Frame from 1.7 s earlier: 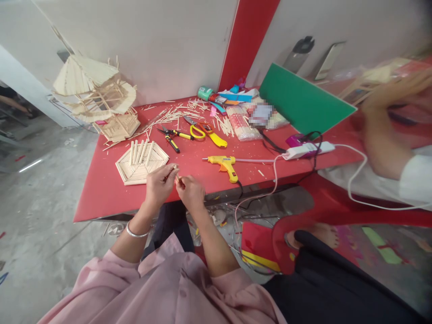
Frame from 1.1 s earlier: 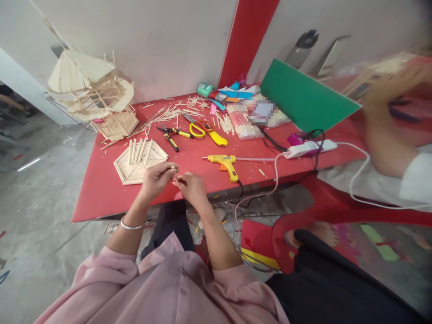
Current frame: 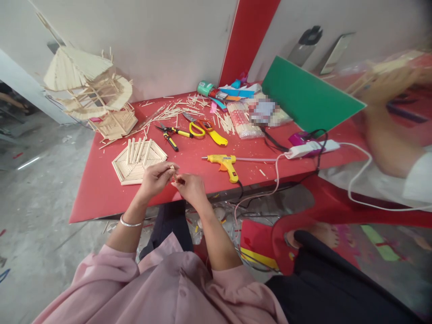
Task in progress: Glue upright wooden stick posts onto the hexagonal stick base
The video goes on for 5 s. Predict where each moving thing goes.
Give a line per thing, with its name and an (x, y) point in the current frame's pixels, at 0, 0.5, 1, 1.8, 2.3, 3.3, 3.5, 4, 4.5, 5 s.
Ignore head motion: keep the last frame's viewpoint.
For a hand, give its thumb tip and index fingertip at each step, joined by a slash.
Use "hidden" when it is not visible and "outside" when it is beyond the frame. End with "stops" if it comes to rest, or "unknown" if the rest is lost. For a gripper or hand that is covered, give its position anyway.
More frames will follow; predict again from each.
left hand: (173, 169)/(178, 170) (173, 169)/(177, 172) (173, 169)/(176, 172) (171, 169)/(176, 172) (173, 168)/(176, 171) (172, 169)/(175, 160) (171, 169)/(177, 166) stops

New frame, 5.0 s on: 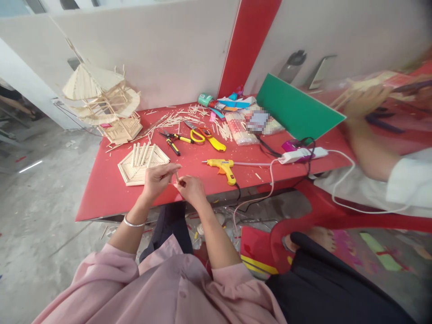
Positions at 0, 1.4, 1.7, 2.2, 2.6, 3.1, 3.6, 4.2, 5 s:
wooden stick post: (177, 177) (178, 176) (178, 179) (178, 178) (177, 179) (177, 177) (178, 178) (178, 178) (161, 167)
left hand: (173, 170)/(180, 168) (176, 170)/(182, 167) (178, 170)/(181, 167) (177, 170)/(181, 166) (180, 171)/(183, 170) (178, 171)/(181, 170) (179, 172)/(183, 171) (180, 172)/(181, 164) (158, 155)/(159, 159)

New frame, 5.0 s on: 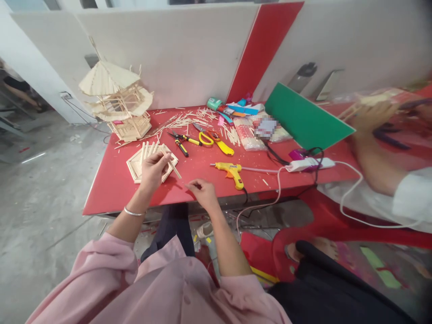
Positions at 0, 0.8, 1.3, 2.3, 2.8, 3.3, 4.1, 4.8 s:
wooden stick post: (173, 167) (157, 159) (160, 160) (160, 160) (161, 161) (161, 161) (166, 156) (144, 139)
left hand: (171, 154)/(170, 158) (157, 147)/(161, 148) (160, 147)/(163, 150) (161, 147)/(163, 150) (162, 148)/(164, 151) (163, 149)/(165, 152) (168, 155)/(170, 159) (149, 141)/(151, 148)
right hand: (186, 183)/(188, 187) (191, 176)/(193, 189) (185, 181)/(183, 185) (190, 179)/(193, 196) (199, 183)/(199, 196) (175, 181)/(174, 179) (165, 170)/(168, 173) (175, 168)/(174, 164)

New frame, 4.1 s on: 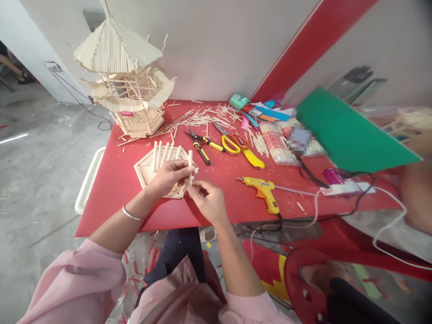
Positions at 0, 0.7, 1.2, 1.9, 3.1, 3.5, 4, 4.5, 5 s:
wooden stick post: (190, 167) (162, 142) (141, 137) (159, 155) (160, 160) stops
left hand: (197, 169)/(195, 172) (169, 145)/(170, 154) (146, 138)/(147, 144) (165, 154)/(158, 164) (137, 141)/(144, 149) (155, 151)/(156, 149) (149, 152)/(150, 153) (151, 152)/(148, 154) (157, 152)/(156, 155)
right hand: (188, 186)/(188, 188) (198, 182)/(195, 175) (196, 174)/(191, 164) (210, 189)/(206, 180) (227, 182)/(222, 193) (219, 182)/(218, 189) (217, 184)/(213, 192) (213, 188)/(212, 199) (231, 188)/(226, 187)

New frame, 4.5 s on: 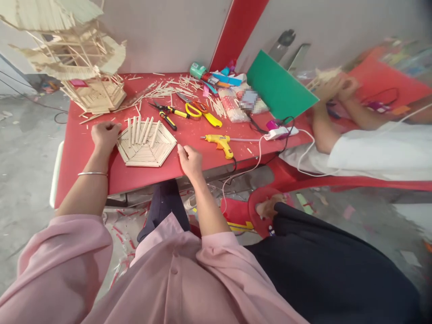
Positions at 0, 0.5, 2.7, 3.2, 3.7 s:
right hand: (180, 146)/(181, 157) (194, 143)/(192, 145) (226, 106)/(218, 102) (365, 166)/(353, 171) (305, 222)/(306, 223)

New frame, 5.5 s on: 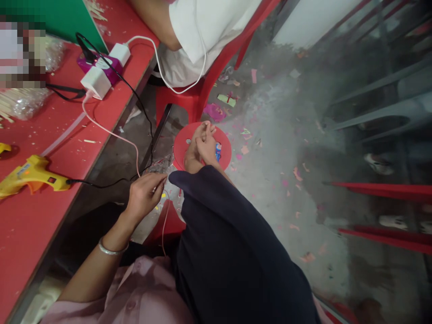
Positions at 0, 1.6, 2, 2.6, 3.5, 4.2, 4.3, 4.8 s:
small blue packet: (218, 152) hidden (136, 186) (146, 185) (151, 190) (147, 193) (149, 191) (137, 174)

